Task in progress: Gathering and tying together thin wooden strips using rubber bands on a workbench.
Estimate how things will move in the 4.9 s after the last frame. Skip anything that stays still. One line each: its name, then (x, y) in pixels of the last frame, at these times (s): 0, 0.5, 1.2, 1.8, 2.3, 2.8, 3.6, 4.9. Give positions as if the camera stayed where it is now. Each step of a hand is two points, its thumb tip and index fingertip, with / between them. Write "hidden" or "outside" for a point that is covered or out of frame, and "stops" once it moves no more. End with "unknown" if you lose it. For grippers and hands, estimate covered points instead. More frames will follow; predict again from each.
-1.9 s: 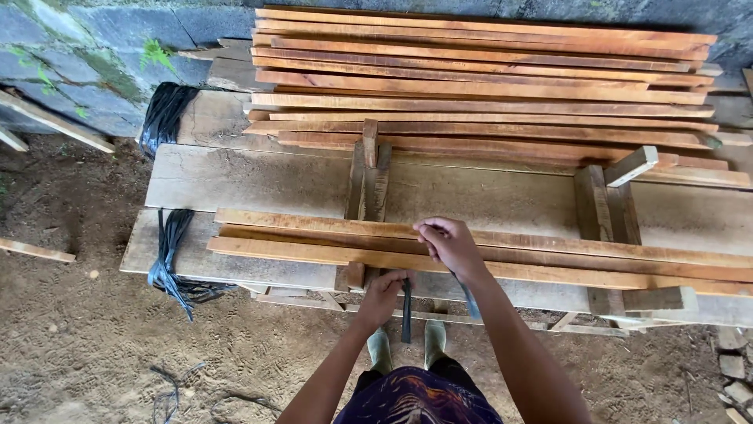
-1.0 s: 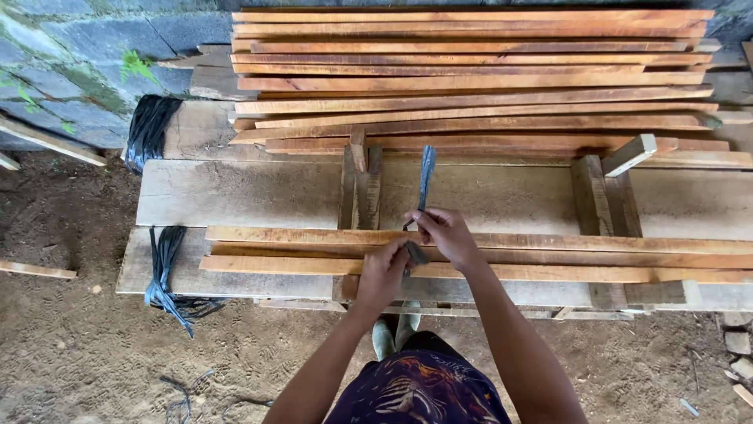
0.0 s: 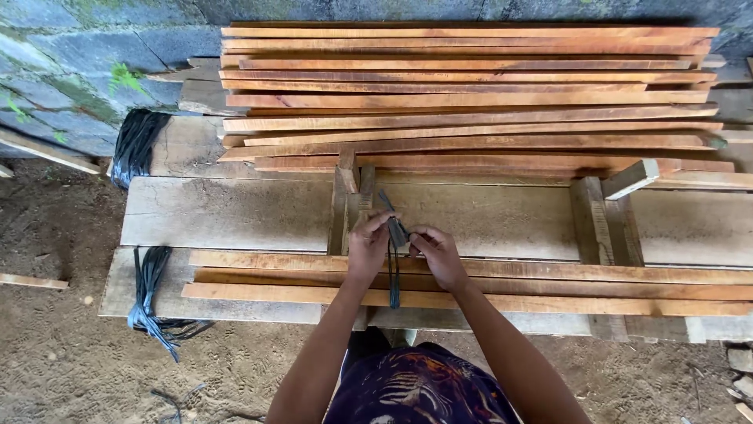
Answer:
left hand: (385, 221)/(394, 203) (403, 226)/(398, 226) (408, 239)/(401, 234) (403, 236)/(409, 237) (398, 229)/(410, 245) (398, 225)/(400, 233) (402, 226)/(405, 230) (393, 229)/(391, 231)
right hand: (413, 237)/(407, 232) (410, 236)/(403, 223) (405, 235)/(403, 225) (428, 223)/(422, 228) (406, 236)/(405, 235) (408, 235)/(409, 236) (402, 234)/(401, 224) (406, 222)/(409, 230)

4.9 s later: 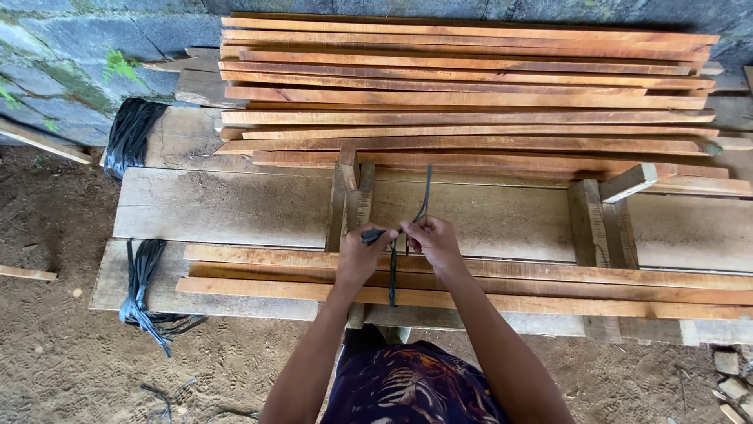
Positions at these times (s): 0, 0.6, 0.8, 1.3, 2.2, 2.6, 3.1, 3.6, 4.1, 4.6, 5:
black rubber band: (394, 250) (388, 257) (388, 259) (381, 261) (377, 260) (380, 252) (381, 255) (383, 257) (392, 259) (402, 261) (394, 244)
left hand: (393, 231)/(390, 233) (357, 250)/(356, 253) (368, 260)/(364, 254) (353, 253)/(357, 244) (366, 276)/(372, 282) (358, 254)/(361, 249) (357, 225)/(361, 224) (371, 237)/(375, 237) (381, 240)/(385, 243) (387, 247)/(395, 250) (386, 243)/(388, 244)
right hand: (406, 224)/(409, 233) (403, 230)/(407, 233) (385, 247)/(400, 249) (398, 228)/(406, 234) (382, 241)/(392, 246) (392, 232)/(395, 233) (385, 226)/(381, 232) (400, 246)/(410, 265) (390, 245)/(403, 266) (394, 241)/(404, 266) (390, 246)/(402, 264)

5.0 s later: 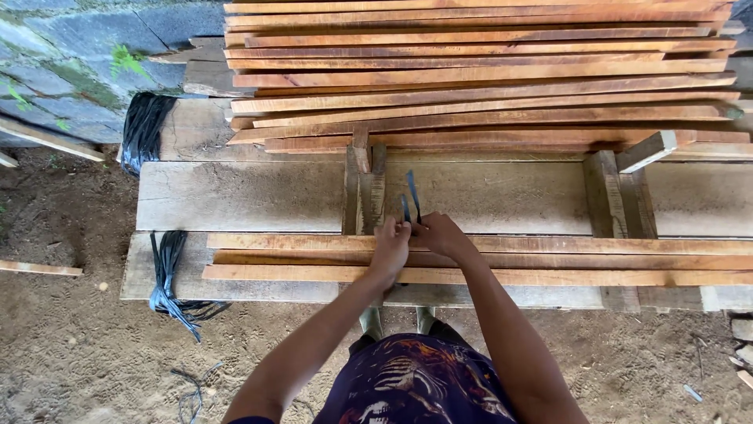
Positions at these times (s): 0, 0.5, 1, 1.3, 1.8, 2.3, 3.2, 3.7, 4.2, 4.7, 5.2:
bundle of thin wooden strips: (494, 260) (494, 260) (494, 260) (494, 260) (494, 260) (494, 260) (478, 259) (486, 261) (489, 267) (483, 258) (489, 266)
black rubber band: (412, 224) (404, 233) (406, 234) (407, 238) (405, 240) (398, 244) (401, 242) (404, 248) (405, 253) (404, 246) (405, 253)
left hand: (404, 223)/(406, 224) (384, 227)/(391, 231) (386, 227)/(396, 233) (376, 240)/(383, 242) (376, 220)/(385, 223) (378, 222)/(383, 235) (390, 241)/(395, 250) (382, 212)/(391, 224) (381, 233)/(391, 246) (377, 228)/(391, 234) (388, 210)/(397, 226)
right hand: (408, 225)/(420, 243) (430, 189)/(418, 206) (409, 174)/(409, 197) (408, 180)/(402, 198) (405, 214)/(401, 226) (404, 190)/(412, 198) (401, 201)/(398, 216) (410, 193)/(418, 201) (405, 195)/(409, 206) (397, 200)/(403, 214) (410, 190)/(409, 204)

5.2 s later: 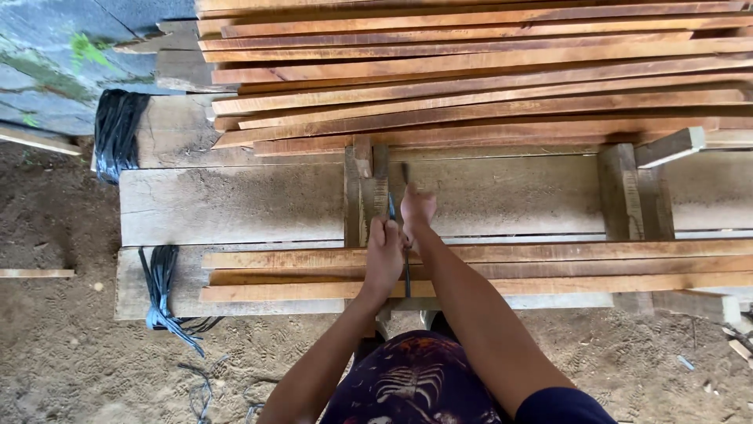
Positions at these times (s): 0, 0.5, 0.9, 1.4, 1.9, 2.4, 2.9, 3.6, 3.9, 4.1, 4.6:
left hand: (387, 217)/(398, 233) (377, 242)/(388, 251) (373, 236)/(387, 236) (377, 234)/(389, 244) (368, 228)/(371, 244) (364, 198)/(363, 205) (364, 222)/(371, 215) (405, 234)/(398, 247) (407, 234)/(403, 233) (408, 238)/(403, 240) (412, 246)/(404, 245)
right hand: (408, 185)/(408, 198) (404, 185)/(401, 202) (396, 194)/(399, 209) (394, 189)/(399, 204) (431, 186)/(422, 203) (409, 265)/(403, 247) (406, 270)/(398, 249) (422, 269)/(408, 246) (436, 260)/(418, 244) (431, 255)/(414, 237) (379, 208)/(379, 183)

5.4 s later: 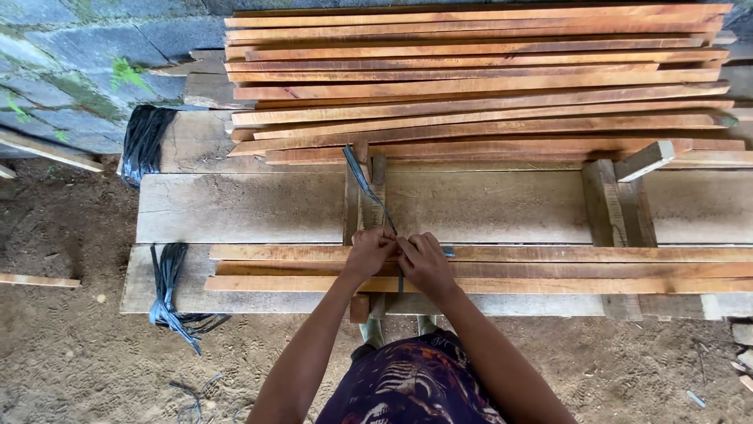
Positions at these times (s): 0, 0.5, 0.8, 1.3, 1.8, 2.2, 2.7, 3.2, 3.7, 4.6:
left hand: (398, 243)/(395, 243) (383, 246)/(370, 235) (395, 253)/(386, 240) (395, 249)/(378, 243) (391, 248)/(379, 243) (397, 250)/(394, 242) (394, 247)/(389, 247) (391, 253)/(385, 254) (392, 250)/(386, 250) (381, 249)/(379, 262)
right hand: (401, 249)/(396, 239) (398, 248)/(398, 243) (397, 247)/(398, 242) (399, 245)/(400, 246) (388, 238)/(412, 251) (390, 234)/(410, 249) (399, 243)/(395, 248) (400, 239)/(400, 239) (403, 237)/(404, 236) (399, 224)/(403, 226)

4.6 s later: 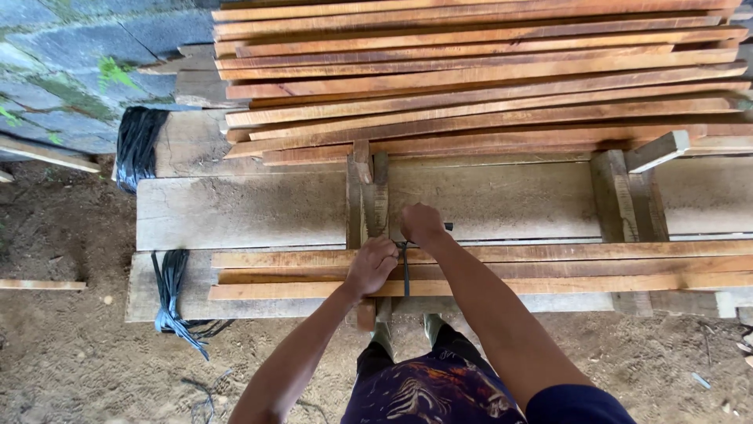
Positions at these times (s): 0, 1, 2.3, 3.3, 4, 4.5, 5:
bundle of thin wooden strips: (499, 270) (504, 263) (487, 289) (460, 274) (462, 278) (464, 281) (466, 295)
left hand: (394, 249)/(392, 262) (345, 245)/(335, 245) (304, 287)/(308, 255) (203, 276)/(191, 271) (189, 271)/(192, 274) (194, 290)/(201, 292) (223, 317)/(231, 315)
right hand: (408, 221)/(413, 222) (431, 238)/(446, 244) (350, 265)/(384, 244) (344, 267)/(367, 246) (342, 268)/(364, 248) (340, 269)/(363, 250) (334, 275)/(353, 256)

